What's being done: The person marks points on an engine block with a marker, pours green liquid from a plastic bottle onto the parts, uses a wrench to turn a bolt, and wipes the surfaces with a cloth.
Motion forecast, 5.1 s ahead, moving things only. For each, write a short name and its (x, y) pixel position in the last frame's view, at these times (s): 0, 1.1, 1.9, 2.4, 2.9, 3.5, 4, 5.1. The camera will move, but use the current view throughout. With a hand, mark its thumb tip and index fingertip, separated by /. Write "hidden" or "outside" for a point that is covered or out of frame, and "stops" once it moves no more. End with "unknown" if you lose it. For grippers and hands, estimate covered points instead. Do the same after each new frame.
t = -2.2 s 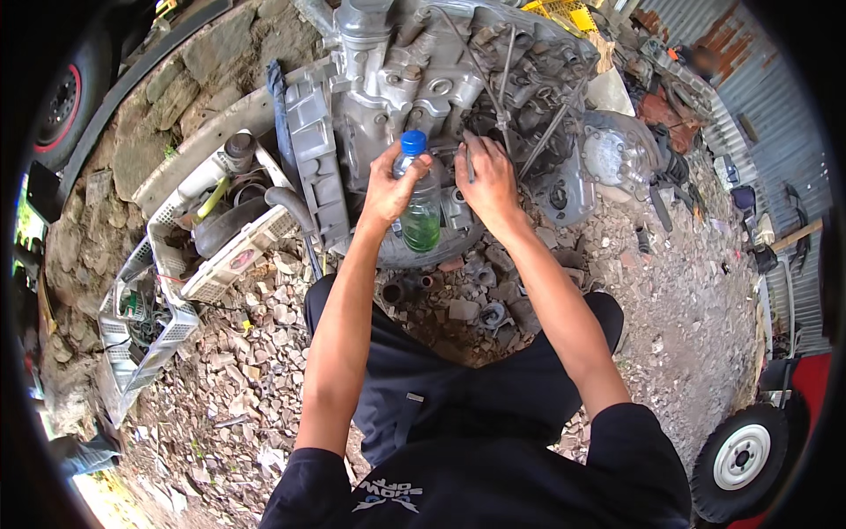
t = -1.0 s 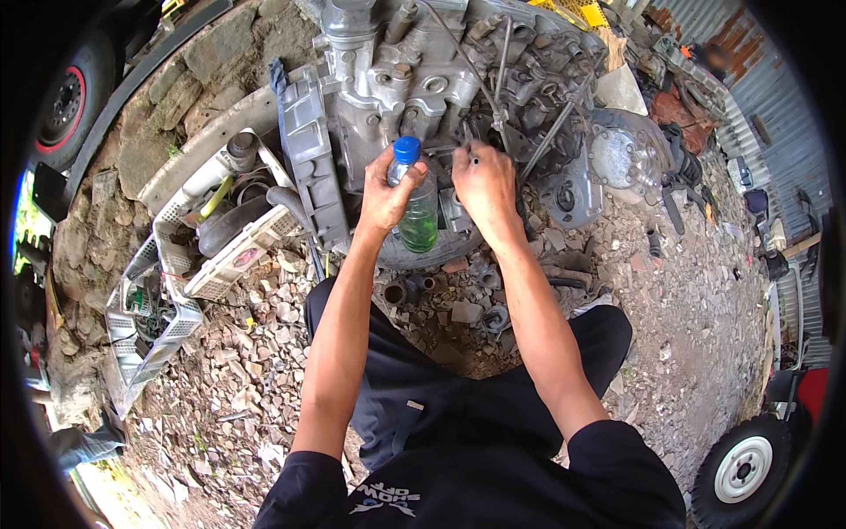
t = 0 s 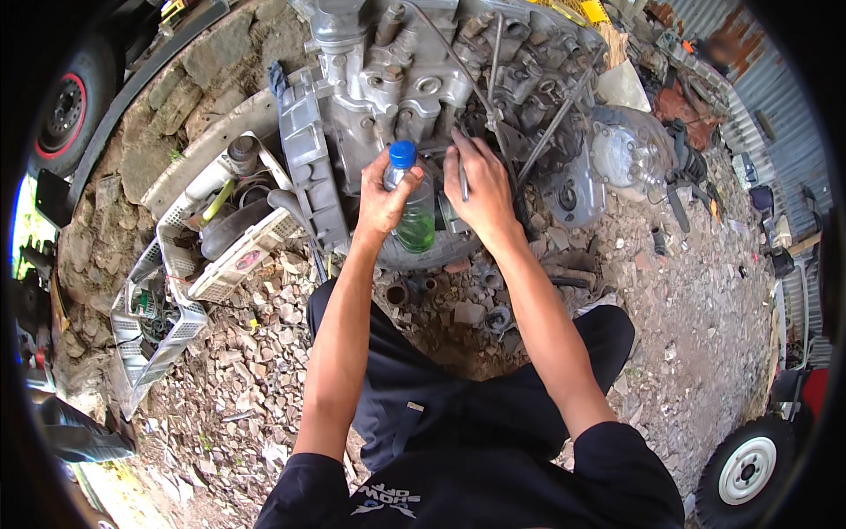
clear plastic bottle with blue cap and green liquid: (412, 204) (409, 202) (407, 199) (408, 202) (408, 216) (404, 223) stops
thin silver pen-like tool: (461, 173) (471, 202) (456, 178) (465, 184) (475, 179) (504, 171) (476, 153) (479, 155)
left hand: (421, 170)/(413, 163) (411, 166)/(405, 160) (386, 155)/(395, 159) (408, 166)/(404, 160) (425, 203)/(414, 186) (424, 201)/(415, 189) (415, 191)/(412, 184) (416, 194)/(411, 188)
right hand: (453, 152)/(458, 137) (463, 188)/(461, 178) (457, 155)/(461, 140) (461, 161)/(461, 143) (472, 166)/(477, 150) (488, 156)/(493, 146) (467, 139)/(478, 129) (470, 140)/(475, 131)

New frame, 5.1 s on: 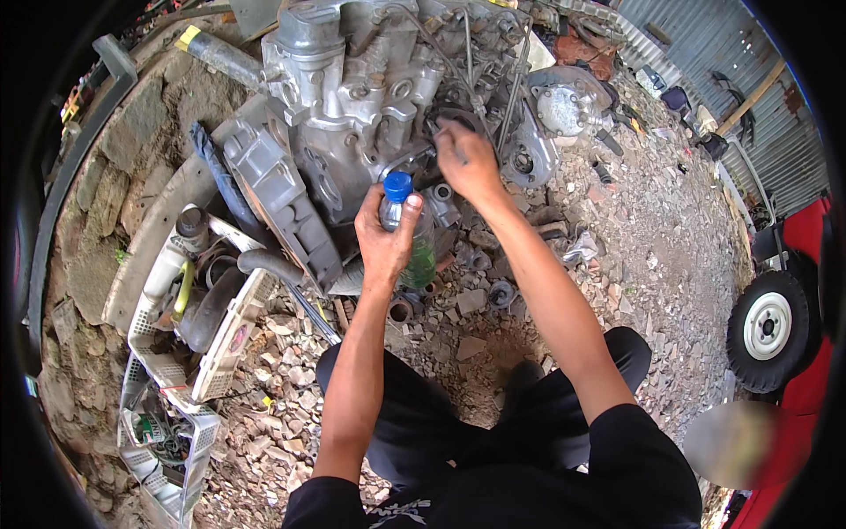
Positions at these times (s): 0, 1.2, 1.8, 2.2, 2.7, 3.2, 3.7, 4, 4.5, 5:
clear plastic bottle with blue cap and green liquid: (410, 234) (406, 219) (401, 218) (395, 217) (401, 219) (404, 219) (412, 219) (413, 218) (417, 222) (402, 233)
thin silver pen-like tool: (452, 145) (448, 151) (516, 93) (471, 86) (471, 90) (467, 92) (472, 93) (472, 95) (467, 91) (478, 96)
left hand: (417, 196)/(401, 195) (413, 174)/(399, 178) (404, 175)/(391, 179) (395, 174)/(381, 180) (403, 176)/(389, 178) (405, 174)/(389, 177) (416, 174)/(400, 178) (418, 172)/(401, 176) (425, 168)/(409, 175) (413, 189)/(396, 195)
right hand: (442, 134)/(439, 125) (439, 142)/(441, 131) (511, 81)/(496, 82) (451, 87)/(446, 91) (450, 94)/(438, 98) (440, 94)/(430, 101) (446, 96)/(436, 99) (445, 98)/(435, 100) (439, 94)/(432, 94) (454, 93)/(442, 91)

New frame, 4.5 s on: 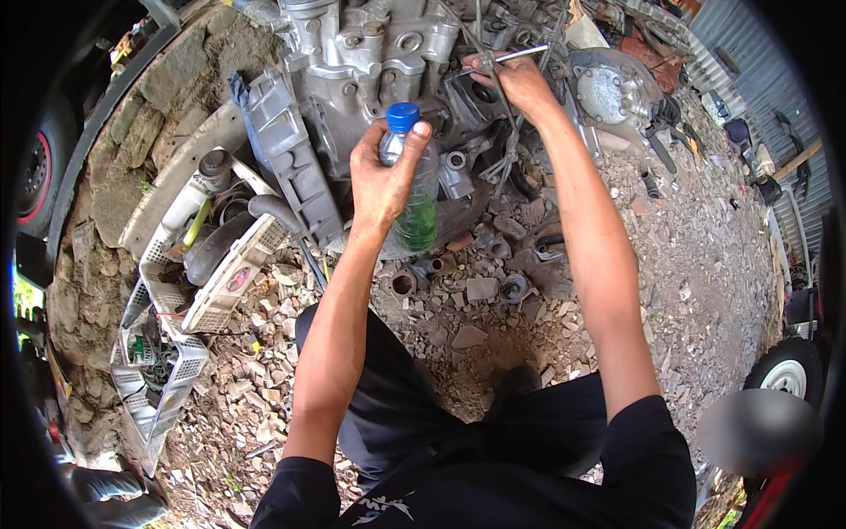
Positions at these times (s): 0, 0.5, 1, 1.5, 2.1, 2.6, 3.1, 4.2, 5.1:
clear plastic bottle with blue cap and green liquid: (414, 183) (400, 193) (381, 204) (406, 198) (438, 195) (421, 190) (398, 186) (405, 180) (381, 187)
thin silver pen-like tool: (504, 60) (513, 64) (510, 74) (508, 73) (495, 71) (496, 64) (488, 63) (503, 66) (577, 51)
left hand: (427, 123)/(415, 133) (417, 146)/(403, 153) (397, 159)/(384, 164) (424, 151)/(409, 155) (456, 139)/(438, 145) (437, 125)/(420, 142) (418, 126)/(402, 134) (426, 119)/(409, 132) (399, 130)/(387, 142)
right hand: (471, 58)/(466, 59) (485, 57)/(476, 55) (496, 60)/(477, 67) (481, 69)/(472, 71) (469, 60)/(460, 68) (465, 61)/(456, 71) (467, 55)/(456, 68) (475, 59)/(463, 72) (526, 47)/(509, 43)

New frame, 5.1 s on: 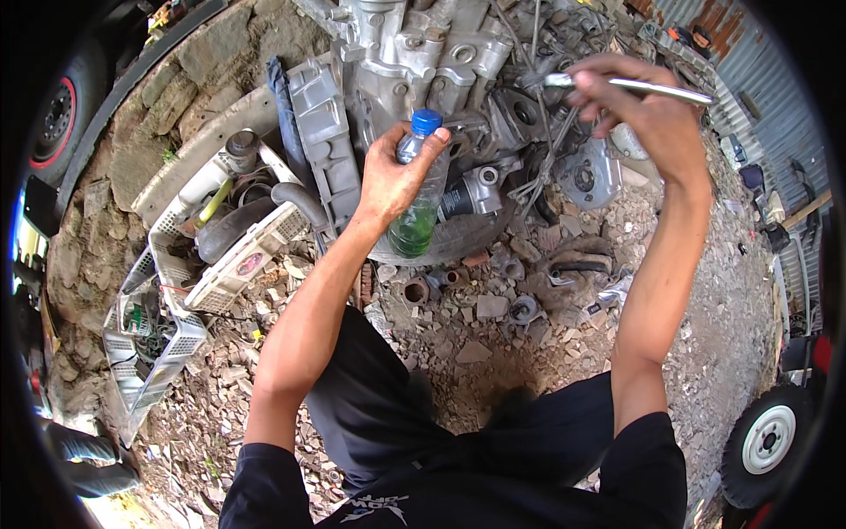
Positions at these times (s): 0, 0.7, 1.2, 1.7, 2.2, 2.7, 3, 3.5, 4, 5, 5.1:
clear plastic bottle with blue cap and green liquid: (420, 189) (416, 208) (407, 206) (413, 208) (403, 210) (406, 214) (404, 212) (405, 212) (405, 213) (425, 210) (425, 211)
thin silver pen-like tool: (628, 87) (531, 160) (514, 133) (529, 134) (518, 140) (519, 149) (530, 138) (523, 124) (528, 133) (519, 131) (513, 138)
left hand: (448, 135)/(431, 146) (457, 161)/(441, 165) (441, 155)/(427, 158) (455, 160)/(438, 159) (442, 158)/(425, 163) (450, 168)/(433, 168) (445, 168)/(429, 168) (446, 170)/(428, 170) (448, 168)/(430, 167) (464, 166)/(445, 167) (465, 167)/(445, 168)
right hand: (584, 77)/(567, 70) (511, 154)/(513, 151) (500, 123)/(507, 119) (512, 122)/(511, 117) (506, 133)/(504, 127) (497, 128)/(501, 116) (514, 128)/(516, 115) (504, 120)/(509, 119) (512, 129)/(513, 121) (507, 112)/(504, 101) (503, 118)/(499, 107)

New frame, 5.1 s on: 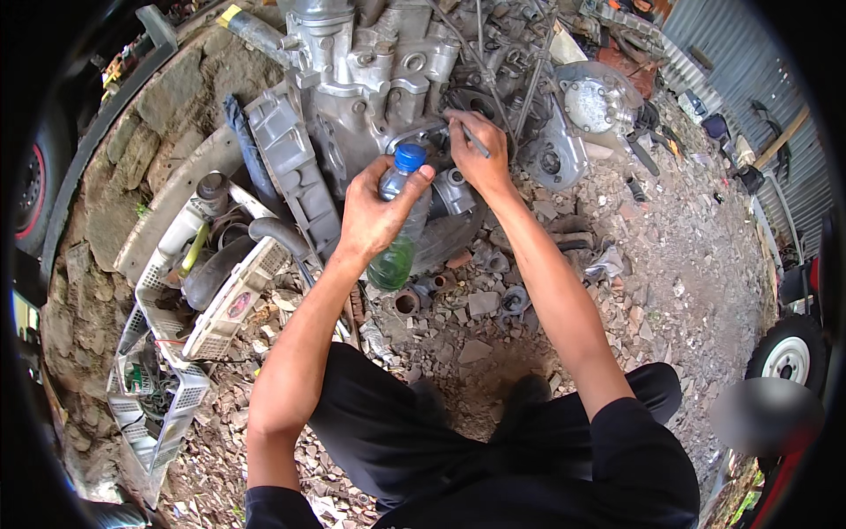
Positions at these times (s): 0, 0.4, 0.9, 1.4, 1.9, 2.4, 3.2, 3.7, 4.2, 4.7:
clear plastic bottle with blue cap and green liquid: (399, 222) (397, 218) (397, 219) (431, 206) (499, 192) (528, 146) (505, 117) (516, 111) (480, 168) (406, 202)
thin silver pen-like tool: (471, 136) (470, 127) (474, 130) (488, 216) (515, 161) (540, 104) (517, 74) (515, 113) (513, 150) (510, 183)
left hand: (430, 173)/(410, 177) (428, 168)/(408, 174) (428, 171)/(411, 177) (425, 140)/(427, 155) (436, 152)/(411, 152) (425, 167)/(412, 164) (402, 173)/(401, 173) (407, 172)/(407, 173) (423, 160)/(420, 164) (434, 189)/(393, 155)
right hand: (457, 119)/(452, 109) (461, 114)/(454, 104) (462, 113)/(455, 104) (445, 224)/(450, 193) (474, 199)/(502, 182) (500, 146)/(540, 127) (466, 114)/(529, 116) (476, 109)/(529, 90) (458, 172)/(504, 167) (477, 163)/(476, 161)

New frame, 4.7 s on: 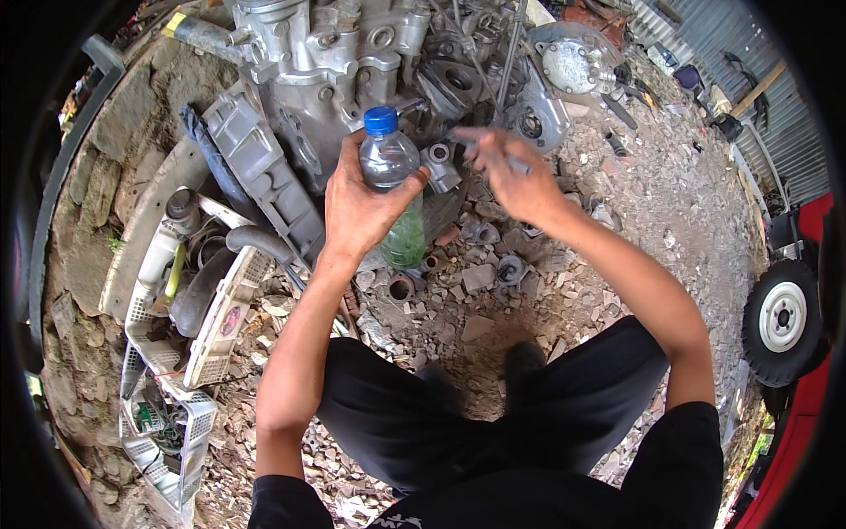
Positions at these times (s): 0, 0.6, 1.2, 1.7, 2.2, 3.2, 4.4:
clear plastic bottle with blue cap and green liquid: (394, 189) (393, 182) (395, 179) (394, 165) (404, 153) (408, 167) (401, 178)
thin silver pen-like tool: (502, 156) (443, 108) (439, 101) (415, 115) (434, 118) (436, 119) (430, 112)
left hand: (423, 172)/(372, 140) (423, 158)/(369, 131) (425, 158)/(361, 133) (414, 136)/(349, 120) (423, 124)/(362, 112) (426, 142)/(372, 132) (417, 144)/(365, 141)
right hand: (467, 139)/(462, 136) (423, 94)/(419, 75) (421, 92)/(417, 79) (407, 104)/(399, 88) (420, 107)/(419, 85) (423, 105)/(414, 87) (412, 95)/(406, 86)

